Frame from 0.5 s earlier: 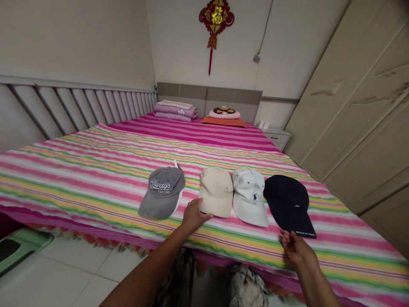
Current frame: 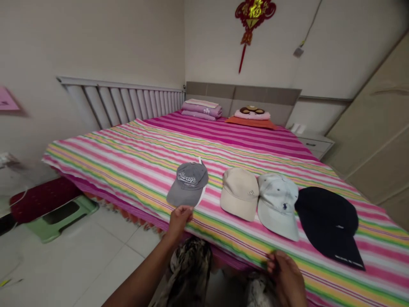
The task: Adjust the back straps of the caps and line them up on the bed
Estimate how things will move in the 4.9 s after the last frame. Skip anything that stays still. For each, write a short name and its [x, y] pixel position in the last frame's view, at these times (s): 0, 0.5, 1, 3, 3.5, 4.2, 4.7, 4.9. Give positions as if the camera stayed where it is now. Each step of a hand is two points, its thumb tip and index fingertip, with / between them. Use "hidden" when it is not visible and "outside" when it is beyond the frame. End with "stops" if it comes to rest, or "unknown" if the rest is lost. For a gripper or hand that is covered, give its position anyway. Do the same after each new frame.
gray cap with white Always lettering: [189, 183] [187, 183] [165, 177] [241, 267] [236, 296] outside outside outside
left hand: [193, 208]/[191, 209] [179, 195]/[178, 191] [159, 191]/[159, 193] [193, 221]/[207, 222] [214, 242]/[220, 237] [228, 245]/[232, 246] [229, 255]/[230, 251] [229, 257]/[230, 247]

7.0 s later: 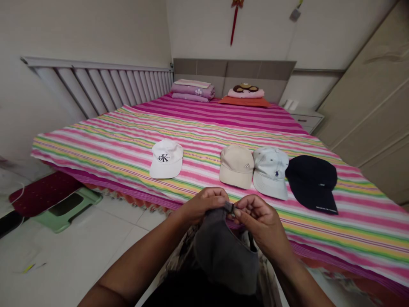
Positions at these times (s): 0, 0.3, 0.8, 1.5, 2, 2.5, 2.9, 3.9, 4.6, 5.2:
gray cap with white Always lettering: [226, 252] [227, 253] [229, 252] [238, 246] [241, 249] [237, 252] [236, 248] [228, 252] stops
left hand: [227, 201]/[227, 204] [232, 206]/[227, 208] [226, 209]/[221, 208] [230, 206]/[225, 205] [244, 212]/[243, 209] [242, 215]/[238, 212] [241, 214]/[234, 210] [238, 212]/[236, 213] [232, 208]/[231, 209] [231, 205]/[227, 212]
right hand: [235, 209]/[239, 209] [230, 215]/[230, 206] [233, 218]/[234, 212] [239, 216]/[242, 211] [251, 203]/[255, 203] [254, 198]/[251, 206] [246, 208]/[252, 214] [246, 212]/[246, 216] [234, 218]/[231, 205] [231, 219]/[228, 209]

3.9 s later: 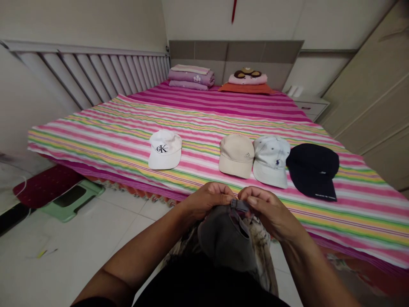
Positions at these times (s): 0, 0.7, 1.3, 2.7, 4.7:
left hand: [236, 200]/[234, 201] [229, 197]/[229, 197] [229, 193]/[225, 200] [225, 193]/[224, 200] unknown
right hand: [243, 199]/[244, 204] [231, 206]/[229, 193] [229, 207]/[226, 198] [227, 208]/[226, 200] unknown

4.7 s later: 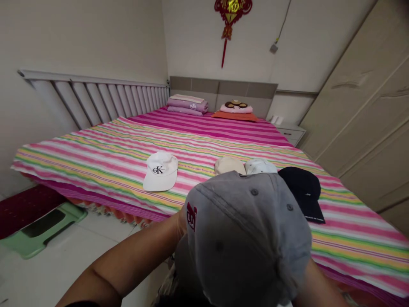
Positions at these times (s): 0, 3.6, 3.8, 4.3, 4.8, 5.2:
gray cap with white Always lettering: hidden [196, 171] [196, 171] [200, 159] [198, 169] [199, 169]

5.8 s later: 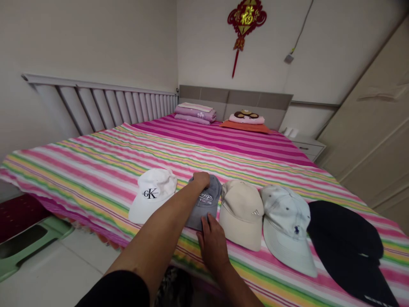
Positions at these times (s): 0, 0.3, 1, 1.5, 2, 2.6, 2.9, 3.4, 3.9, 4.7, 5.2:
white cap with CK logo: [152, 193] [152, 193] [152, 193] [152, 193] [152, 193] [180, 204] [249, 301] outside outside hidden hidden
left hand: [213, 173]/[211, 174] [210, 176]/[210, 173] [210, 175]/[211, 173] [195, 171]/[196, 173] [127, 224]/[124, 228] [163, 259]/[159, 240] outside [209, 305]/[224, 282] outside/[217, 295] outside outside
right hand: [201, 232]/[202, 218] [207, 230]/[201, 216] [206, 234]/[200, 222] [211, 260]/[205, 251] outside outside outside/[262, 268] outside/[293, 297] outside unknown

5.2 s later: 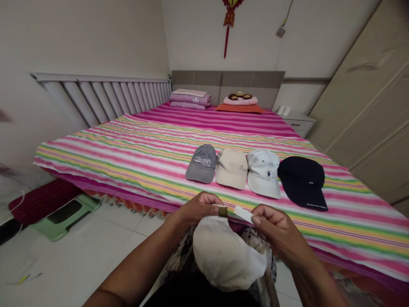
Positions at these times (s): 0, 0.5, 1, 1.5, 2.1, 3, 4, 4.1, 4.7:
left hand: [222, 210]/[222, 212] [219, 208]/[221, 211] [221, 209]/[221, 212] [224, 212]/[225, 214] [228, 213]/[227, 214] [228, 212]/[227, 215] [229, 213]/[230, 213] [229, 213]/[230, 212] [228, 210]/[227, 207]
right hand: [251, 215]/[253, 223] [241, 213]/[243, 220] [241, 214]/[244, 222] [242, 220]/[240, 227] [241, 217]/[240, 226] [239, 214]/[238, 223] [235, 214]/[237, 223] [235, 214]/[237, 223] [236, 209]/[238, 217]

